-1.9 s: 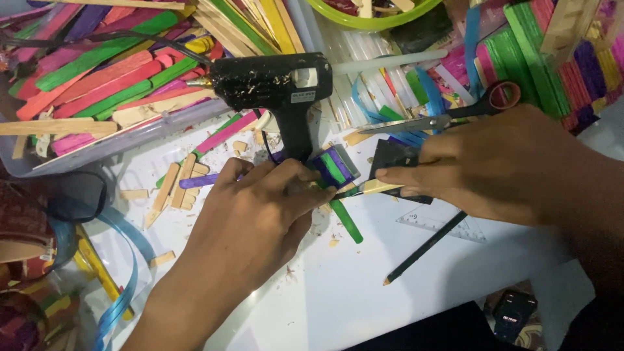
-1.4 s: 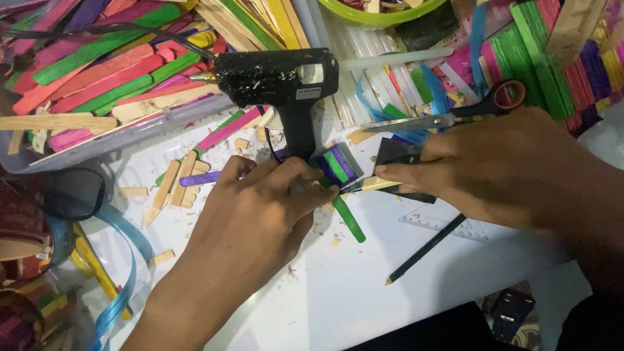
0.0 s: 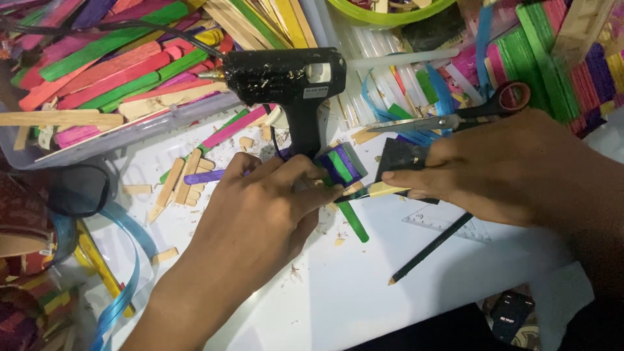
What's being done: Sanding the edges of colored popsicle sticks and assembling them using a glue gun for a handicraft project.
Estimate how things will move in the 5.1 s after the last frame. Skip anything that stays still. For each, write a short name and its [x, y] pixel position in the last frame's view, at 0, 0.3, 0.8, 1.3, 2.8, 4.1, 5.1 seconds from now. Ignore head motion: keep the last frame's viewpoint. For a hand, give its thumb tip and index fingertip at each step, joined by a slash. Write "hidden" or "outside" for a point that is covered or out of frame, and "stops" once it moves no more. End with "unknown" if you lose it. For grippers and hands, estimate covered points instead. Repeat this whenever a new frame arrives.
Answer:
right hand: [431, 199]/[385, 173] [448, 168]/[382, 163] [451, 182]/[390, 165] [456, 181]/[400, 172] [442, 179]/[389, 163] [453, 179]/[399, 161] [447, 177]/[385, 162]

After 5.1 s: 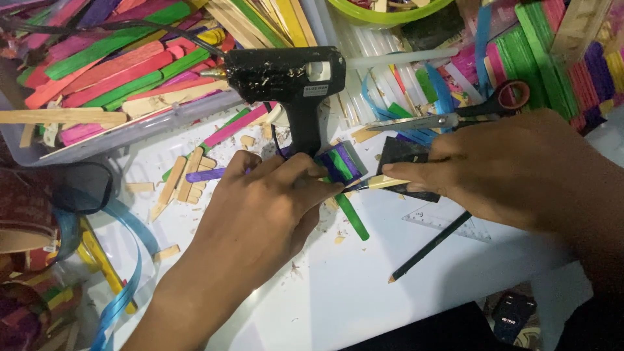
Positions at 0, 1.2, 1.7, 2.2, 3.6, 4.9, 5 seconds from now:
purple and green popsicle stick frame: [337, 167] [337, 166] [338, 165] [338, 165] [339, 165] [369, 176] [370, 175]
pale yellow utility knife: [394, 181] [408, 173] [393, 181] [400, 175] [407, 173] [415, 159] [415, 159]
green popsicle stick piece: [353, 217] [353, 218] [353, 218] [352, 217] [353, 217] [422, 246] [424, 246]
left hand: [309, 204]/[341, 186] [309, 201]/[342, 186] [311, 204]/[339, 187] [311, 201]/[340, 186] [309, 204]/[343, 186] [377, 223]/[370, 219] [376, 225]/[376, 209]
right hand: [447, 176]/[386, 161] [458, 175]/[401, 161] [446, 168]/[384, 164] [450, 172]/[397, 163] [461, 168]/[400, 157] [398, 237]/[387, 219] [400, 238]/[382, 217]

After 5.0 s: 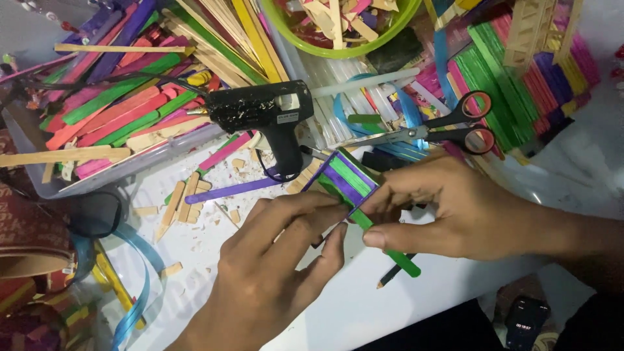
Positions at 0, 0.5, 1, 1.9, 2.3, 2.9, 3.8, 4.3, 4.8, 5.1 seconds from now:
purple and green popsicle stick frame: [338, 186] [354, 190] [339, 199] [331, 259] [325, 255] [322, 258] [333, 257] [333, 272] [326, 260] [322, 256]
green popsicle stick piece: [389, 248] [366, 222] [388, 214] [403, 245] [374, 241] [416, 259] [372, 259] [371, 257] [364, 243] [361, 242]
left hand: [343, 230]/[340, 216] [347, 231]/[346, 215] [328, 223]/[307, 174] [335, 250]/[358, 238] [334, 274]/[349, 237] [343, 269]/[343, 237] [338, 268]/[348, 263] [323, 273]/[346, 259] [339, 278]/[345, 238] [333, 274]/[339, 235]
right hand: [370, 241]/[356, 224] [367, 240]/[355, 232] [377, 223]/[370, 214] [376, 254]/[371, 240] [385, 254]/[376, 237] [364, 259]/[359, 238] [384, 276]/[376, 263] [381, 266]/[379, 253] [383, 266]/[372, 252] [383, 269]/[361, 252]

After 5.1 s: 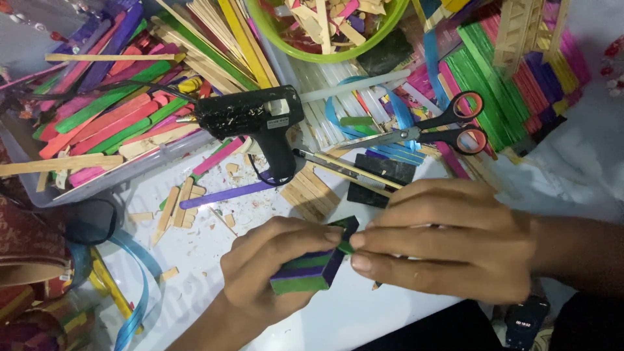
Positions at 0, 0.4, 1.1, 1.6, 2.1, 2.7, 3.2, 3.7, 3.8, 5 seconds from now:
purple and green popsicle stick frame: [312, 261] [293, 262] [312, 255] [317, 267] [328, 277] [329, 264] [327, 261] [322, 264] [329, 259] [335, 252]
green popsicle stick piece: [349, 248] [356, 284] [359, 238] [368, 251] [352, 122] stops
left hand: [323, 279]/[329, 240] [313, 263]/[314, 232] [328, 249]/[333, 236] [323, 270]/[339, 246] [316, 289]/[329, 284] [341, 270]/[341, 280] [310, 280]/[327, 270] [320, 284]/[317, 253] [332, 272]/[327, 245] [338, 252]/[323, 233]
right hand: [372, 274]/[350, 257] [360, 323]/[333, 265] [378, 243]/[372, 228] [390, 252]/[376, 236] [381, 173]/[386, 143] [363, 270]/[354, 262] [369, 260]/[357, 244] [361, 262]/[353, 240] [360, 282]/[354, 242] [378, 215]/[366, 171]

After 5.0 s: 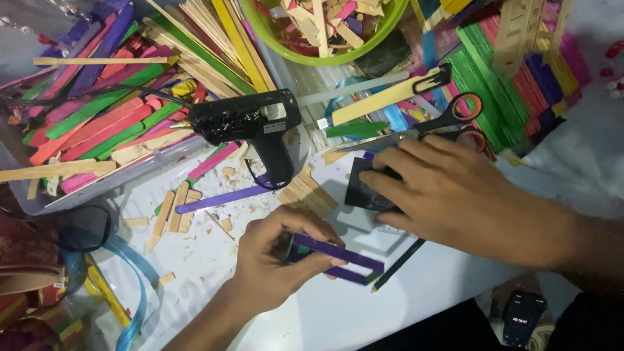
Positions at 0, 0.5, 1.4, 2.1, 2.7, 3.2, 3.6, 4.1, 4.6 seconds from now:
purple and green popsicle stick frame: [334, 259] [330, 259] [341, 304] [331, 325] [318, 295] [306, 248] [309, 233] [299, 258] [292, 275]
black sandpaper square: [373, 185] [378, 198] [323, 255] [321, 263] [336, 238] [315, 286] [312, 288] [320, 200] [307, 260]
left hand: [337, 259]/[322, 240] [328, 247]/[326, 227] [322, 255]/[307, 220] [312, 268]/[301, 219] [322, 270]/[315, 237] [311, 255]/[326, 230] [318, 260]/[327, 231] [302, 244]/[324, 204] [307, 246]/[318, 217]
right hand: [377, 219]/[365, 175] [425, 223]/[401, 197] [328, 254]/[319, 246] [341, 278]/[321, 273] [344, 236]/[337, 228] [336, 295]/[306, 287] [332, 299]/[305, 291] [347, 180]/[325, 194] [325, 249]/[305, 255]

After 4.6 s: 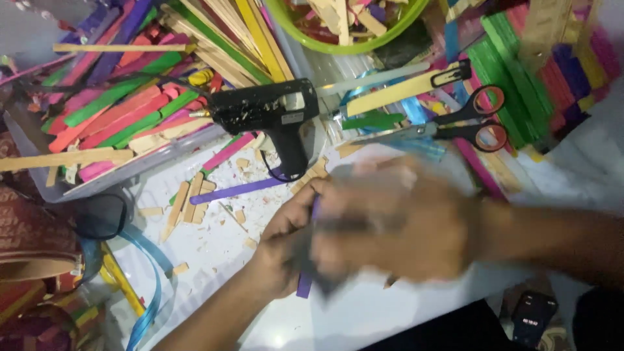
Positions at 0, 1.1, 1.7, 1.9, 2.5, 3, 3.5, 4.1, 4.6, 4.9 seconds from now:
purple and green popsicle stick frame: [308, 268] [313, 282] [319, 218] [304, 251] [319, 247] [331, 257] [348, 232] [337, 229] stops
black sandpaper square: [327, 253] [334, 246] [321, 280] [325, 252] [355, 142] stops
left hand: [323, 240]/[335, 211] [329, 238]/[344, 203] [318, 230]/[334, 212] [318, 219]/[329, 203] [323, 219]/[336, 212] [337, 224]/[352, 220] [288, 254]/[321, 191] [354, 251]/[329, 202] [354, 247]/[329, 202] [355, 245]/[324, 217]
right hand: [342, 243]/[323, 248] [349, 249]/[328, 245] [342, 248]/[328, 248] [342, 246]/[322, 242] [340, 267]/[328, 197] [352, 236]/[331, 216] [382, 211]/[361, 182] [377, 229]/[359, 182] [371, 247]/[355, 191] [366, 245]/[356, 191]

